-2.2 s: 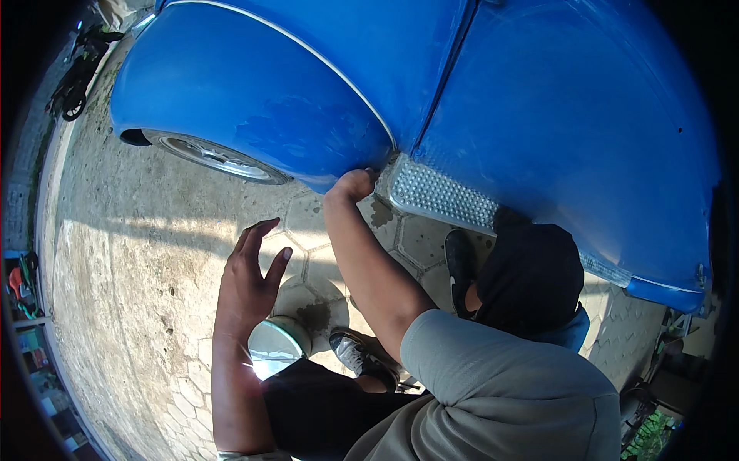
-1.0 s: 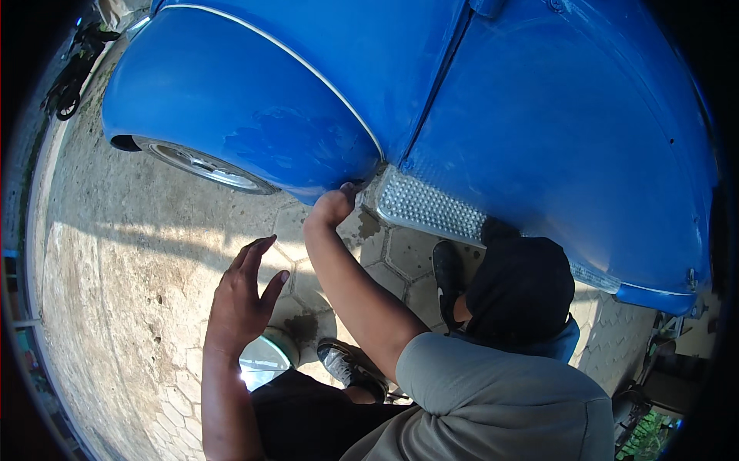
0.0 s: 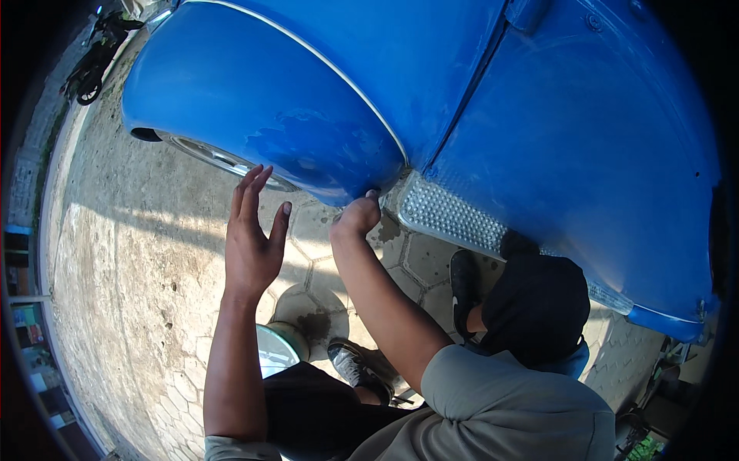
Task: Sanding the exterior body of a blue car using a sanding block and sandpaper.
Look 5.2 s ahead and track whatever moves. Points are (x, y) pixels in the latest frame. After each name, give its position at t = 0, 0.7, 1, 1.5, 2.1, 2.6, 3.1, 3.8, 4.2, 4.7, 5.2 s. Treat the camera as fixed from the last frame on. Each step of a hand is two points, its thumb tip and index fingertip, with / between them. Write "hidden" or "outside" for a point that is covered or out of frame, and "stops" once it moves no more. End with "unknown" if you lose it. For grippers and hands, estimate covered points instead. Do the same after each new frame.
folded gray and yellow sandpaper: (373, 192) (383, 190) (378, 201) (379, 200) (381, 196) (383, 198) (377, 199) (399, 174) (396, 176) (391, 179) (387, 181)
left hand: (283, 204)/(271, 167) (275, 107)/(207, 76) (273, 114)/(205, 85) unknown
right hand: (373, 191)/(364, 183) (385, 188)/(379, 179) (388, 191)/(381, 178) (389, 188)/(383, 176) (392, 189)/(382, 178) (391, 189)/(381, 178) (390, 192)/(378, 185) (413, 167)/(409, 165) (404, 171)/(397, 166) (403, 173)/(398, 168) (387, 178)/(383, 174)

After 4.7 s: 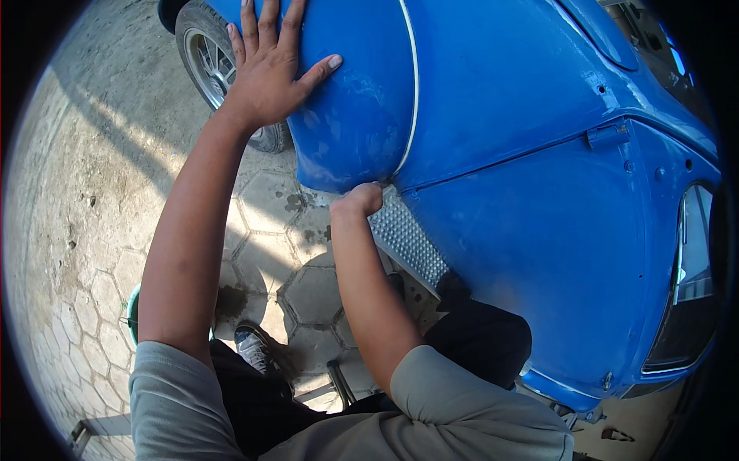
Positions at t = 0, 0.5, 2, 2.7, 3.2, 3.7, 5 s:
folded gray and yellow sandpaper: (364, 183) (359, 183) (357, 193) (349, 191) (353, 190) (357, 185) (367, 183)
right hand: (377, 183)/(370, 176) (362, 181)/(356, 176) (377, 179)/(364, 172) (364, 180)/(350, 178) (363, 177)/(351, 176) (379, 175)/(357, 180) (383, 184)/(377, 173)

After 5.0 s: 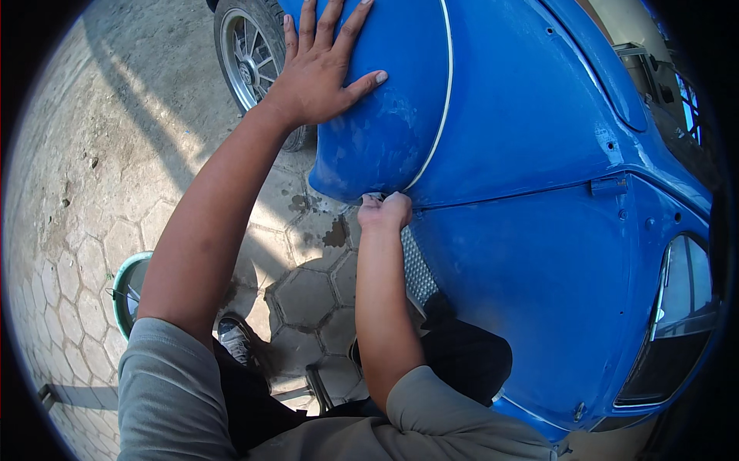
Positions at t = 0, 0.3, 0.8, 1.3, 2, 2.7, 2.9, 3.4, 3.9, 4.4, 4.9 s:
folded gray and yellow sandpaper: (376, 196) (373, 186) (384, 188) (370, 195) (352, 203) (349, 202) (345, 201) (355, 206) (355, 206) (327, 195) (340, 200)
right hand: (391, 199)/(387, 187) (362, 183)/(372, 189) (378, 184)/(387, 189) (383, 190)/(373, 180) (358, 203)/(356, 196) (349, 201)/(347, 191) (351, 200)/(345, 188) (354, 202)/(353, 193) (357, 200)/(356, 190) (349, 196)/(343, 185) (364, 203)/(351, 191)

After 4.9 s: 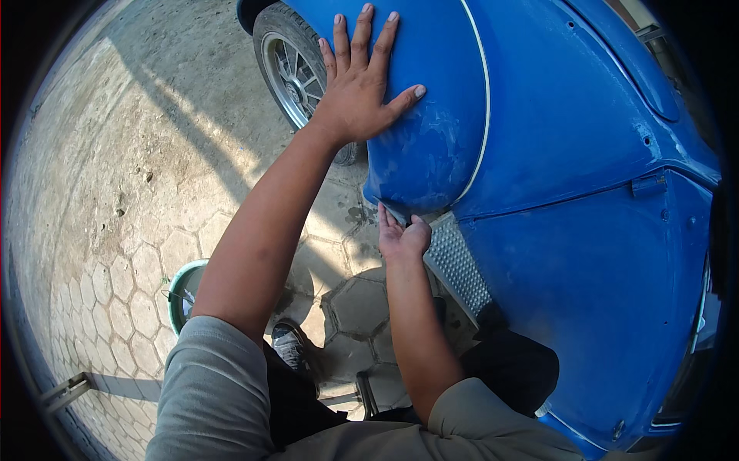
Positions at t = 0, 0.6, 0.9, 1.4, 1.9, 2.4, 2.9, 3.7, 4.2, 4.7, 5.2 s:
folded gray and yellow sandpaper: (396, 213) (423, 205) (375, 215) (384, 206) (392, 197) (400, 189) (427, 188) hidden hidden (393, 183) (393, 184)
left hand: (425, 93)/(400, 18) (432, 192)/(418, 175) (384, 214)/(381, 211) (350, 189)/(356, 193) (364, 189)/(360, 190) (381, 190)/(378, 194) (391, 188)/(397, 203) (364, 184)/(369, 196) (366, 169)/(360, 181) (383, 184)/(362, 192) (373, 190)/(371, 186)
right hand: (419, 216)/(406, 204) (437, 206)/(424, 190) (444, 311)/(441, 273) (461, 329)/(463, 289) (479, 330)/(481, 286) (474, 331)/(475, 285) (473, 323)/(476, 279) (470, 324)/(473, 281) (469, 323)/(472, 281) (463, 319)/(467, 276) (466, 303)/(467, 263)

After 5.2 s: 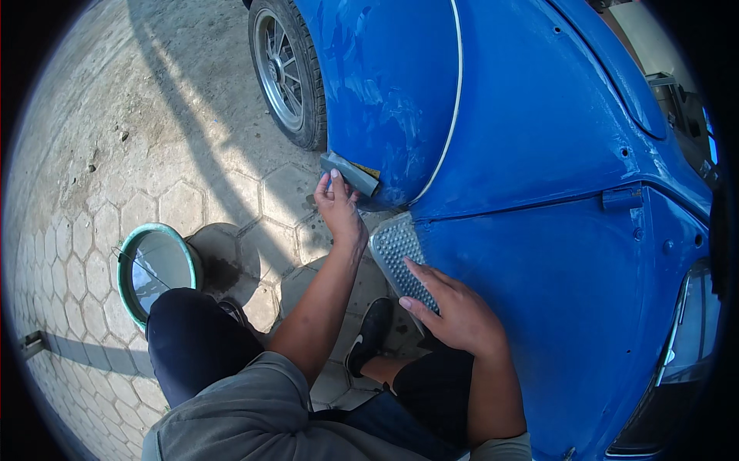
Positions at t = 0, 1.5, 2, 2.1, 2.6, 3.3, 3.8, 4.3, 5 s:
folded gray and yellow sandpaper: (350, 174) (377, 136) (353, 183) (355, 197) (372, 144) (367, 146) (375, 156) (370, 158) (349, 210)
left hand: (328, 176)/(328, 173) (291, 195)/(297, 172) (289, 348)/(294, 291) (291, 332)/(300, 276) (313, 249)/(318, 211) (317, 220)/(317, 185) (355, 171)/(357, 144) (358, 168)/(356, 159) (341, 206)/(340, 204)
right hand: (404, 302)/(411, 262) (384, 172)/(358, 147) (370, 209)/(349, 195) (369, 217)/(349, 205) (380, 173)/(360, 156) (375, 174)/(376, 145) (377, 172)/(384, 162) (376, 174)/(382, 169) (355, 211)/(360, 208)

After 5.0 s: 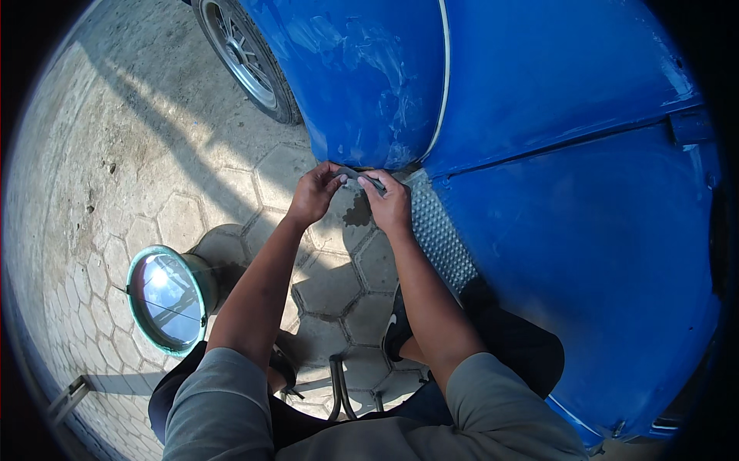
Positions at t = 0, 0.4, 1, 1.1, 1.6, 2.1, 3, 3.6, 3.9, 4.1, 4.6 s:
folded gray and yellow sandpaper: (359, 177) (401, 99) (332, 74) (343, 37) (370, 150) (356, 173) (365, 171) (322, 193) (351, 151) (351, 156) (362, 185)
left hand: (349, 175)/(348, 173) (349, 89)/(338, 52) (331, 92)/(333, 60) (323, 75)/(354, 24) (353, 165)/(390, 148) (339, 182)/(371, 168) (347, 184)/(376, 165) (319, 191)/(325, 183) (346, 141)/(354, 128) (343, 146)/(350, 136) (342, 187)/(347, 175)
right hand: (366, 178)/(371, 173) (415, 115)/(419, 109) (374, 137)/(389, 118) (388, 160)/(398, 123) (432, 128)/(433, 77) (424, 112)/(434, 77) (431, 139)/(424, 88) (423, 141)/(428, 88) (424, 143)/(426, 88) (424, 145)/(426, 89) (378, 193)/(380, 167)

